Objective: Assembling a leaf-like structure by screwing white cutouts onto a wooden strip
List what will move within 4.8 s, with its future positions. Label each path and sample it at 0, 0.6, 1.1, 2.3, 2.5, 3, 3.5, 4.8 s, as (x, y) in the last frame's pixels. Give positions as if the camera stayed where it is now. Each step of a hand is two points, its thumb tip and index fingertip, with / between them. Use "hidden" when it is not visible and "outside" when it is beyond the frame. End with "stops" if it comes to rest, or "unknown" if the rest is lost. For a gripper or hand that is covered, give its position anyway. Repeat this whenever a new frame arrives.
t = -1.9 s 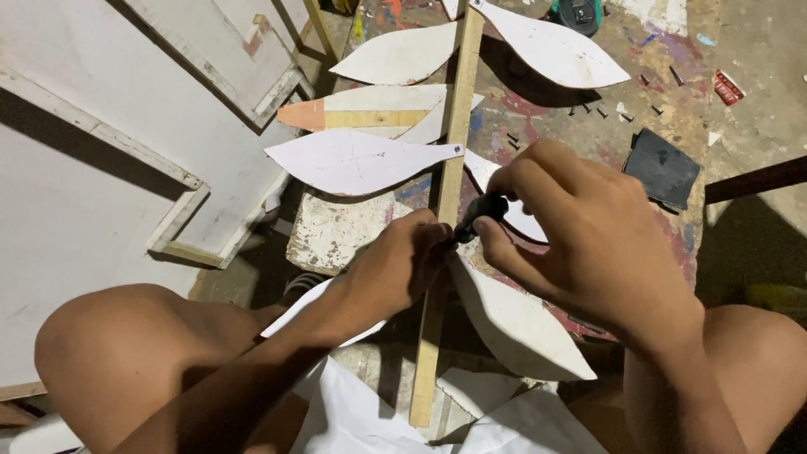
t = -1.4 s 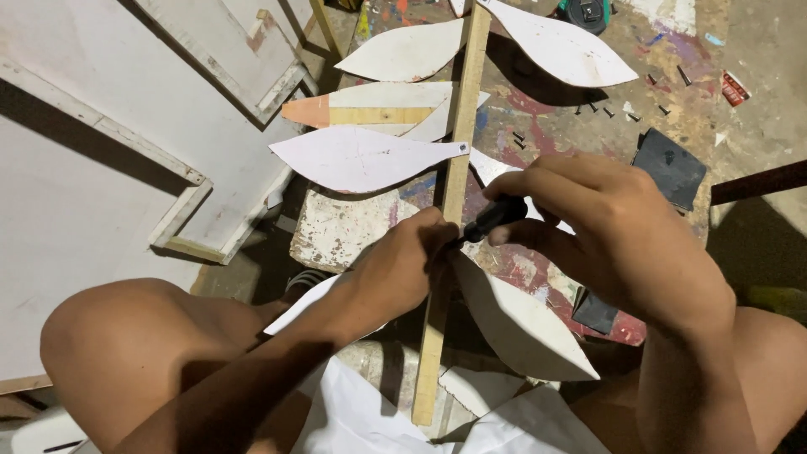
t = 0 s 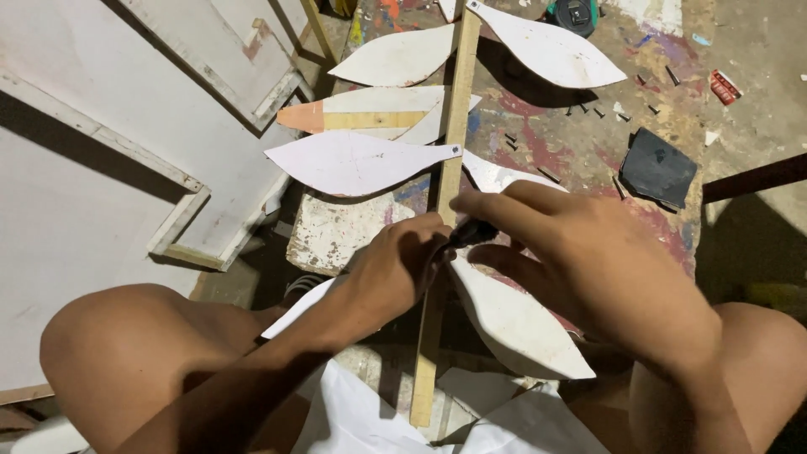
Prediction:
black-handled screwdriver: (469, 233) (494, 214) (486, 233) (475, 233) (478, 230) (484, 232) (489, 216) hidden
left hand: (451, 252)/(452, 262) (441, 244)/(444, 262) (440, 251)/(447, 263) (435, 255)/(441, 266) (424, 259)/(426, 274) (419, 262)/(418, 278) (417, 257)/(415, 272) (515, 235)/(505, 248)
right hand: (479, 254)/(465, 202) (460, 205)/(524, 217) (505, 252)/(468, 224) (487, 234)/(444, 250) (492, 226)/(448, 244) (488, 223)/(445, 240) (491, 179)/(446, 216) (483, 186)/(473, 107)

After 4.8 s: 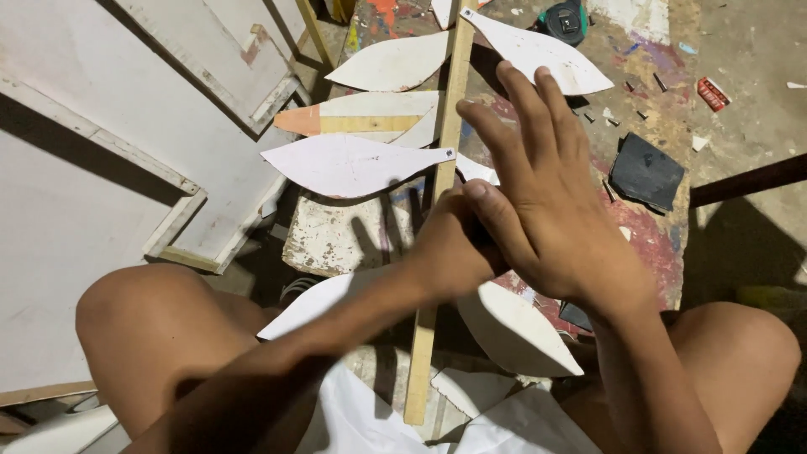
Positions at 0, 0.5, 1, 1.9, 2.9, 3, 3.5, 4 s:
black-handled screwdriver: hidden (472, 235) (478, 214) (465, 224) (481, 221) (479, 224) (483, 219) (488, 218)
left hand: (507, 235)/(497, 247) (491, 235)/(478, 213) (476, 228)/(487, 217) (453, 220)/(487, 228) (481, 265)/(490, 231) (492, 264)/(492, 237) (506, 264)/(512, 237) (491, 260)/(485, 236)
right hand: (474, 186)/(464, 110) (478, 191)/(473, 108) (465, 223)/(455, 124) (480, 231)/(460, 203) (435, 205)/(495, 231) (429, 214)/(493, 225) (503, 234)/(464, 198) (489, 226)/(523, 207)

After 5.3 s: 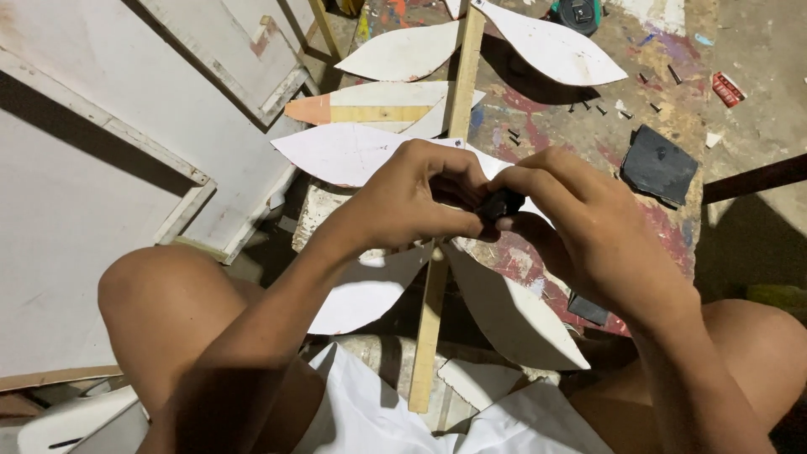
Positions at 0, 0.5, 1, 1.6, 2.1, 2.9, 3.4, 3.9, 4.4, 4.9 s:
black-handled screwdriver: (498, 206) (507, 212) (480, 212) (478, 206) (473, 203) (483, 195) (505, 231) (497, 213) (489, 196) (511, 205)
left hand: (488, 229)/(486, 212) (486, 232)/(500, 223) (496, 229)/(473, 204) (449, 229)/(475, 216) (474, 229)/(455, 208) (509, 227)/(503, 176) (560, 181)/(510, 230) (513, 178)/(528, 190) (532, 168)/(493, 215) (513, 180)/(521, 219)
right hand: (514, 209)/(500, 178) (486, 195)/(535, 210) (499, 219)/(477, 184) (462, 196)/(506, 216) (490, 220)/(462, 185) (498, 212)/(535, 211) (564, 198)/(599, 224) (563, 196)/(600, 222) (569, 195)/(605, 222) (565, 198)/(599, 223)

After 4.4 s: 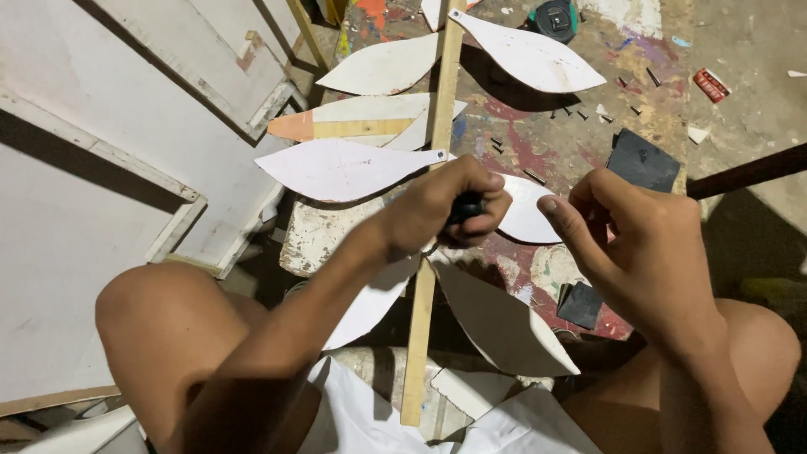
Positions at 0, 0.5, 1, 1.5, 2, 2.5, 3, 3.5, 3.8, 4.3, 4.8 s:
black-handled screwdriver: (465, 208) (489, 215) (505, 243) (521, 268) hidden hidden hidden hidden hidden (470, 229) (470, 222)
left hand: (505, 180)/(471, 226) (489, 191)/(500, 228) (514, 185)/(503, 219) (546, 245)/(529, 272) (478, 189)/(492, 211) (505, 188)/(500, 222) (487, 188)/(489, 222) (497, 191)/(498, 219) (486, 206)/(501, 240) (506, 207)/(471, 238) (477, 211)/(497, 232)
right hand: (547, 203)/(584, 228) (543, 206)/(577, 229) (556, 207)/(577, 231) (555, 212)/(576, 235) (542, 213)/(567, 238) (535, 218)/(563, 243) (536, 218)/(562, 241) (525, 221)/(550, 243) (526, 218)/(547, 241) (540, 220)/(561, 243) (545, 215)/(567, 236)

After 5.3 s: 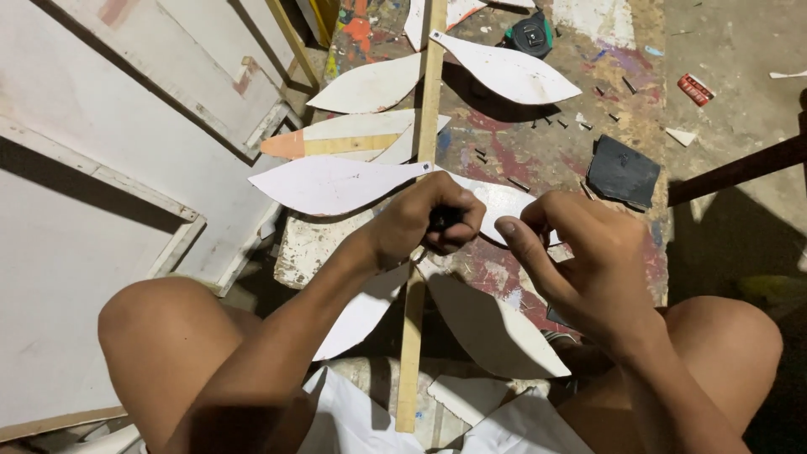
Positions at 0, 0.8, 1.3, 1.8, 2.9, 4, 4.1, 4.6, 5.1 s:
black-handled screwdriver: (443, 219) hidden hidden hidden (448, 235) hidden hidden (445, 234) hidden
left hand: (471, 194)/(449, 237) (512, 201)/(464, 244) (464, 190)/(463, 223) (488, 210)/(452, 246) (477, 216)/(453, 245) (458, 214)/(468, 239) (450, 216)/(465, 244) (481, 214)/(443, 239) (461, 212)/(476, 231)
right hand: (504, 223)/(532, 240) (505, 231)/(529, 241) (508, 225)/(530, 240) (508, 223)/(530, 242) (494, 237)/(520, 253) (483, 255)/(482, 206) (477, 252)/(482, 205) (483, 241)/(489, 219) (508, 236)/(497, 205)

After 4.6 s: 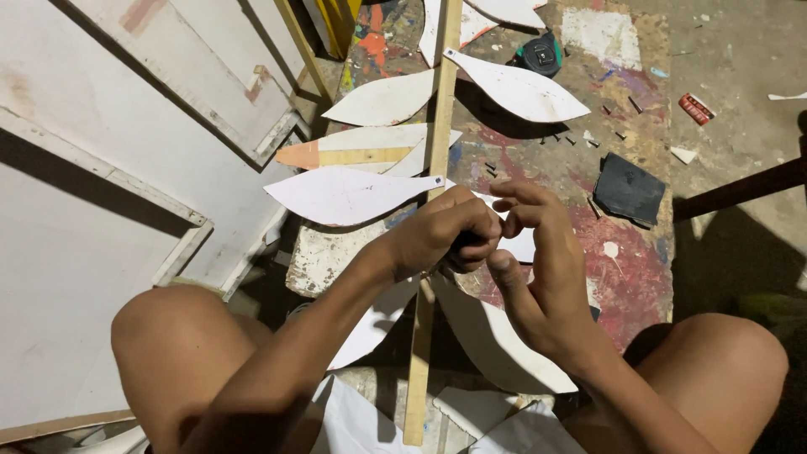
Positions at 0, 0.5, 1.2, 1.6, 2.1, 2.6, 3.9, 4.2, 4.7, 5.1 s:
black-handled screwdriver: (462, 243) hidden hidden (465, 231) (461, 248) (453, 259) (457, 266) (450, 272) (463, 264) (453, 266)
left hand: (497, 225)/(459, 249) (478, 223)/(491, 242) (458, 189)/(478, 216) (484, 206)/(476, 244) (456, 180)/(507, 224) (439, 216)/(441, 238) (414, 294)/(456, 255) (415, 292)/(432, 276) (429, 297)/(460, 265) (432, 285)/(446, 269)
right hand: (502, 252)/(506, 230) (528, 248)/(513, 217) (486, 241)/(491, 212) (475, 255)/(490, 228) (469, 272)/(460, 219) (470, 269)/(449, 234) (440, 280)/(471, 251) (471, 289)/(438, 246) (450, 284)/(466, 245) (460, 272)/(445, 254)

